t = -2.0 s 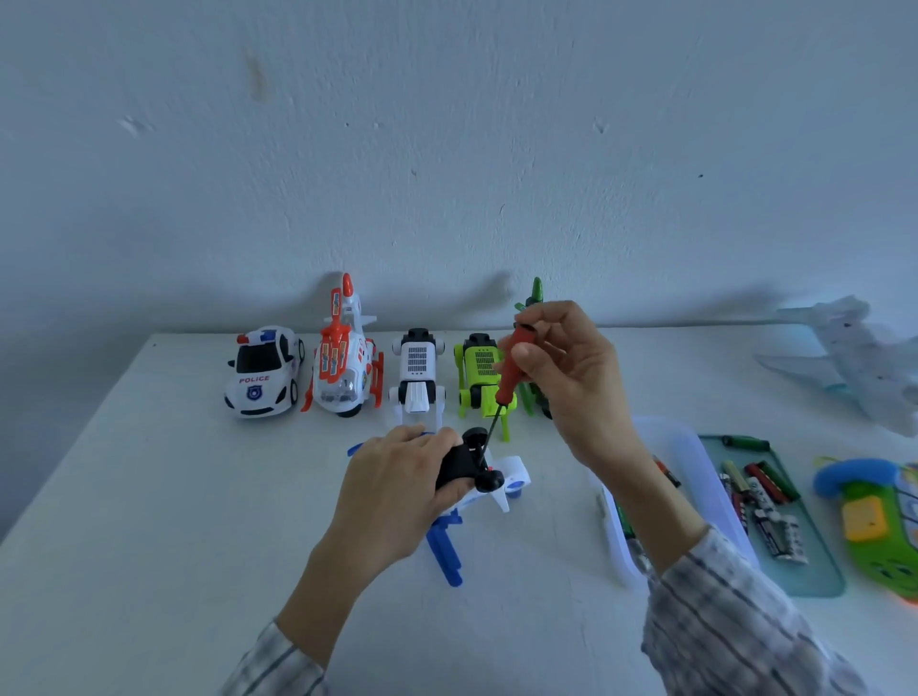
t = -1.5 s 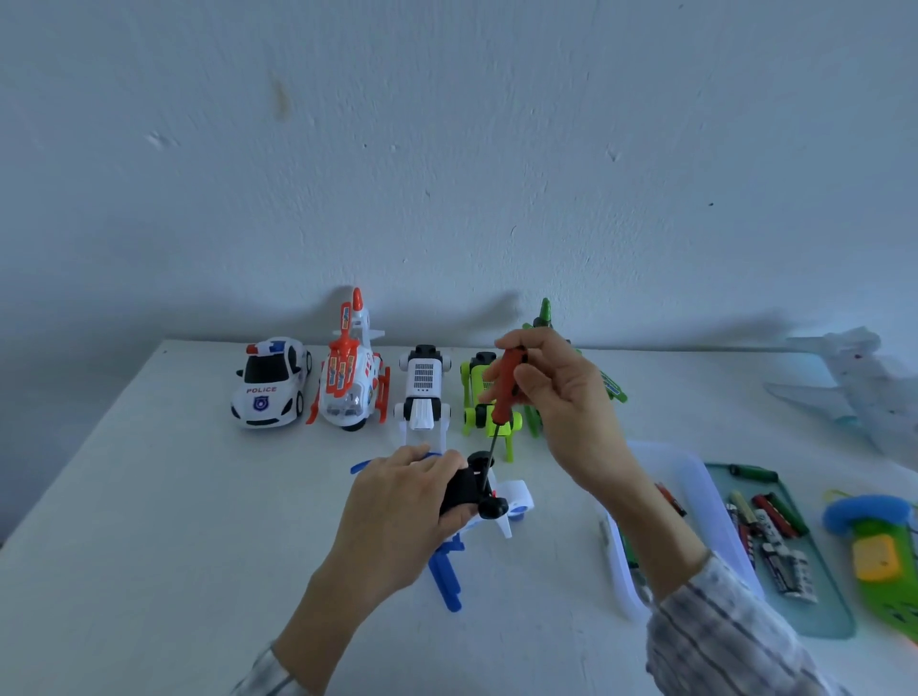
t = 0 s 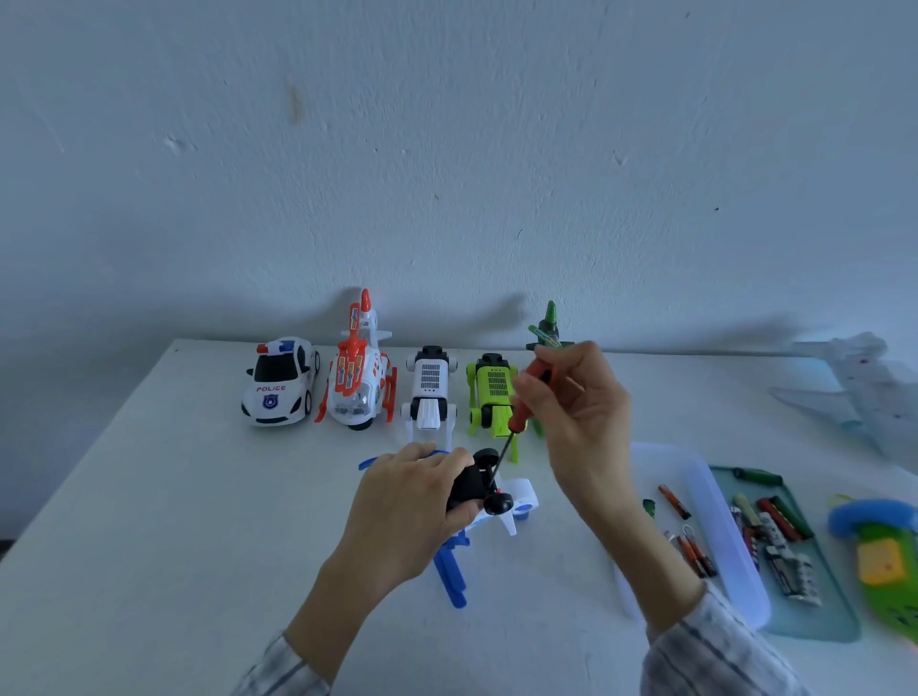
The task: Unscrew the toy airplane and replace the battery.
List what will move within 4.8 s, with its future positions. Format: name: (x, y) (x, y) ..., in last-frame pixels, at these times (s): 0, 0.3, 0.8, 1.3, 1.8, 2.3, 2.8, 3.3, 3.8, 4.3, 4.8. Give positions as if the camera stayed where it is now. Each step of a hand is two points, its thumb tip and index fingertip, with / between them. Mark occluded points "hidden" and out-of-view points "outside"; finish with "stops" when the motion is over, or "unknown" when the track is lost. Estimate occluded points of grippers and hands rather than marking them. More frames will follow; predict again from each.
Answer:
red-handled screwdriver: (522, 412) (525, 413) (510, 422) (544, 405) (508, 406) (562, 420) (544, 408) (525, 409) (491, 414) (494, 413) (516, 413)
left hand: (488, 487)/(475, 458) (486, 474)/(475, 451) (484, 505)/(469, 488) (481, 503)/(468, 488) (481, 505)/(467, 489) (480, 505)/(469, 486) (486, 508)/(474, 491) (489, 515)/(473, 490) (489, 507)/(473, 494) stops
right hand: (520, 377)/(540, 369) (532, 372)/(554, 368) (509, 387)/(506, 378) (520, 400)/(544, 370) (487, 404)/(492, 368) (556, 401)/(582, 384) (520, 401)/(552, 371) (498, 409)/(525, 376) (491, 388)/(480, 363) (481, 378)/(490, 367) (515, 386)/(521, 370)

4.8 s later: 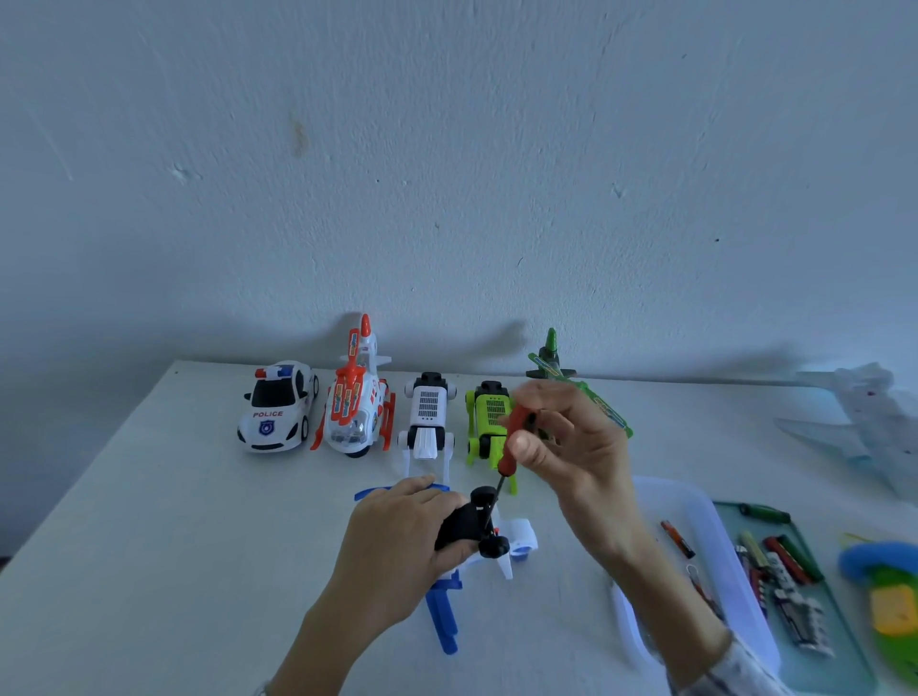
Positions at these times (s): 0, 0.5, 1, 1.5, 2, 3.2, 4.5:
red-handled screwdriver: (511, 455) (522, 460) (497, 446) (481, 451) (519, 455) (528, 454) (534, 445)
right hand: (509, 428)/(516, 410) (516, 427)/(539, 420) (480, 451)/(497, 427) (457, 436)/(471, 416) (515, 415)/(539, 407) (547, 417)/(546, 406) (517, 414)/(546, 396)

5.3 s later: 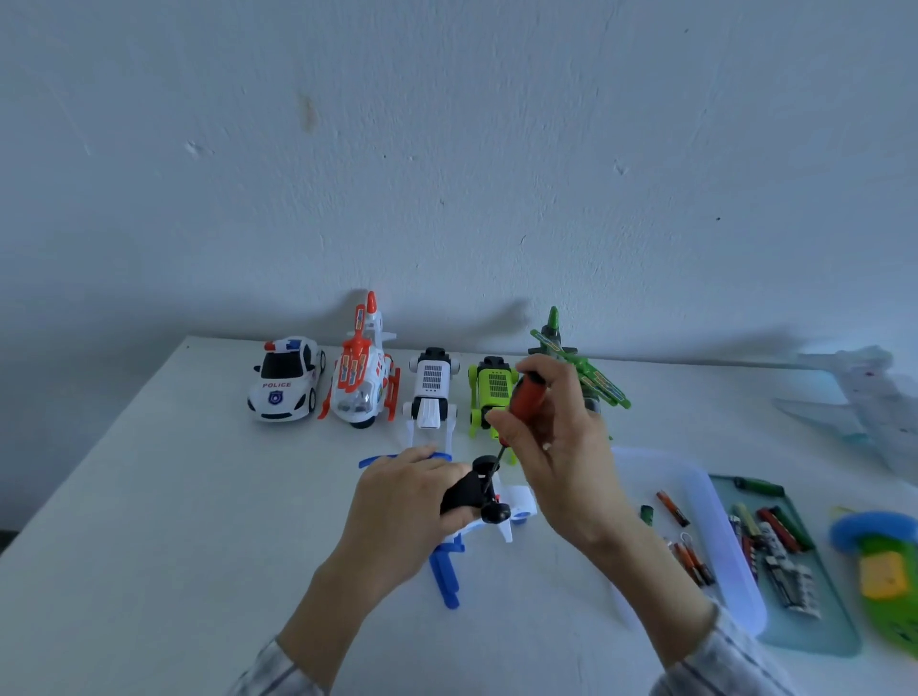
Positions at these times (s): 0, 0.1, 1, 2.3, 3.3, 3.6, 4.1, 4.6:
red-handled screwdriver: (518, 413) (514, 414) (492, 412) (510, 405) (517, 402) (523, 404) (516, 407) (511, 406)
left hand: (485, 513)/(471, 477) (492, 507)/(474, 476) (482, 494)/(465, 479) (485, 506)/(467, 486) (481, 507)/(465, 480) (481, 511)/(462, 481) (485, 511)/(467, 486) (484, 522)/(468, 490)
right hand: (491, 411)/(515, 380) (487, 413)/(510, 380) (476, 416)/(475, 370) (507, 368)/(521, 360) (528, 374)/(531, 350) (516, 369)/(539, 357) (527, 371)/(532, 359) (524, 370)/(515, 351)

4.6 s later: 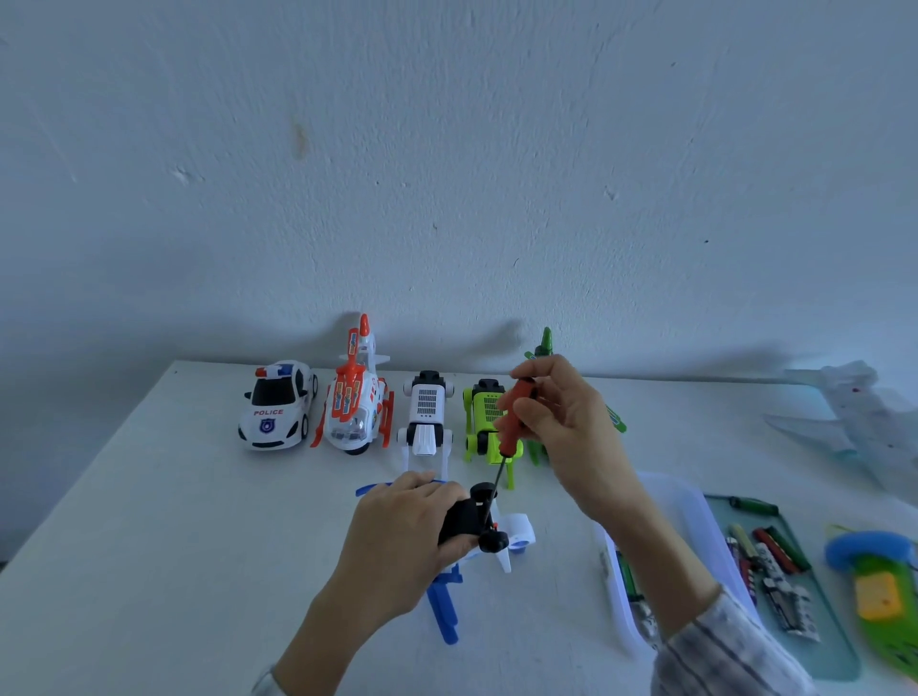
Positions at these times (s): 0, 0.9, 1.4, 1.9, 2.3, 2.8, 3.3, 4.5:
red-handled screwdriver: (509, 438) (517, 446) (488, 439) (541, 438) (561, 479) (532, 455) (518, 454) (498, 455)
right hand: (521, 401)/(513, 382) (497, 442)/(499, 407) (470, 435)/(457, 403) (530, 422)/(542, 398) (565, 462)/(584, 436) (507, 452)/(536, 418) (497, 462)/(514, 424) (491, 417)/(503, 421)

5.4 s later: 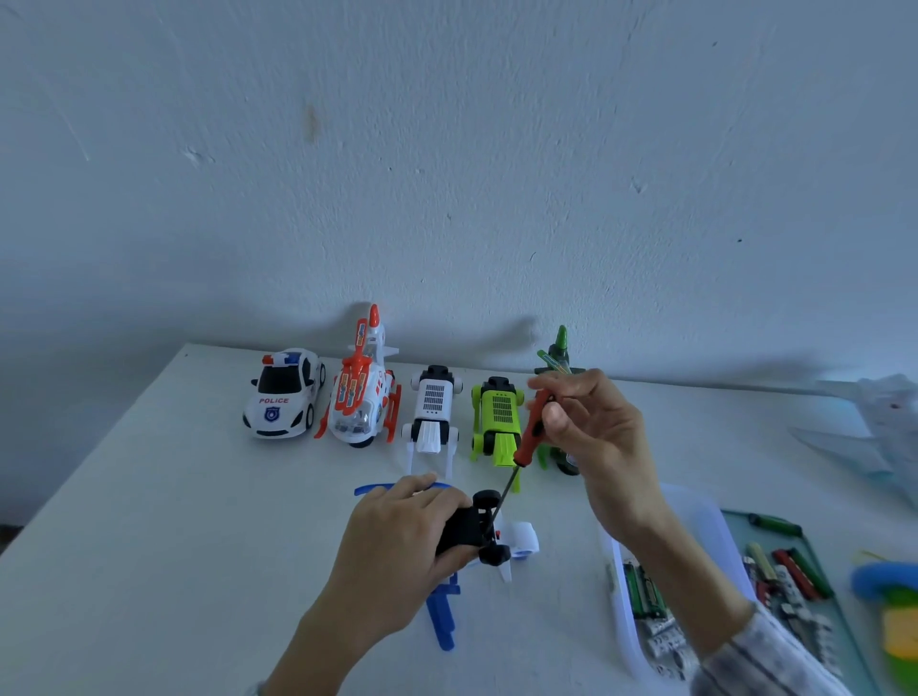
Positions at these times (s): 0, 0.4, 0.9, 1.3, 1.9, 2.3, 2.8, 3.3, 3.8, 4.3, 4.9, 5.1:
white and blue toy aircraft with black base: (462, 542) (463, 542) (462, 540) (462, 539) (462, 544) (462, 541) (462, 537) (462, 538) (463, 535) (457, 531) (445, 546) (443, 544)
red-handled screwdriver: (526, 448) (526, 447) (523, 454) (518, 452) (516, 459) (530, 464) (532, 454) (498, 435) (550, 448) (579, 496) (536, 474) (531, 476)
left hand: (482, 563)/(471, 521) (484, 563)/(473, 522) (486, 552)/(472, 521) (486, 555)/(467, 523) (485, 547)/(467, 526) (490, 533)/(475, 503) (489, 530)/(476, 498) (486, 542)/(464, 517) (482, 540)/(468, 512) (481, 538)/(470, 502) (447, 571)/(425, 496) (447, 571)/(422, 489)
right hand: (539, 401)/(548, 404) (529, 412)/(546, 401) (520, 409)/(540, 414) (500, 409)/(521, 410) (533, 413)/(531, 415) (548, 416)/(546, 420) (527, 423)/(531, 412) (486, 424)/(479, 400) (546, 426)/(561, 409) (588, 482)/(610, 467) (513, 466)/(532, 435) (506, 469)/(523, 439)

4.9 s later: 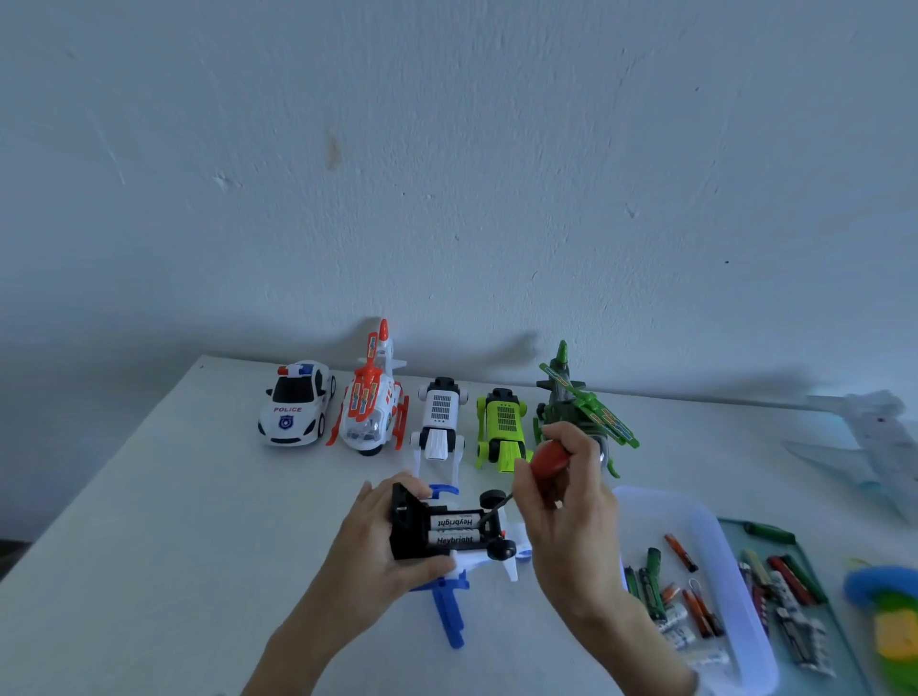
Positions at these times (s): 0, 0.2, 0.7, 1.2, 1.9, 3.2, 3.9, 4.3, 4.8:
white and blue toy aircraft with black base: (453, 542) (451, 540) (467, 548) (517, 560) (534, 566) (527, 574) (514, 574) (527, 572) (498, 564)
red-handled screwdriver: (539, 471) (535, 471) (576, 480) (636, 575) (645, 510) (562, 512) (484, 503) (580, 424) (516, 539)
white and black AA battery: (456, 521) (455, 519) (470, 526) (525, 535) (607, 529) hidden hidden hidden (707, 584)
white and black AA battery: (456, 538) (455, 536) (470, 544) (529, 555) (540, 557) (533, 566) (515, 561) (533, 568) hidden
left hand: (455, 566)/(434, 496) (455, 566)/(431, 489) (475, 579)/(450, 505) (537, 594)/(505, 540) (555, 603)/(513, 532) (529, 599)/(510, 535) (518, 588)/(501, 516) (536, 606)/(515, 538) (531, 605)/(516, 527)
right hand: (517, 464)/(535, 434) (512, 466)/(528, 437) (576, 455)/(603, 442) (628, 523)/(628, 510) (618, 514)/(636, 519) (545, 472)/(553, 475) (446, 512)/(474, 501) (523, 404)/(560, 411) (517, 559)/(498, 543)

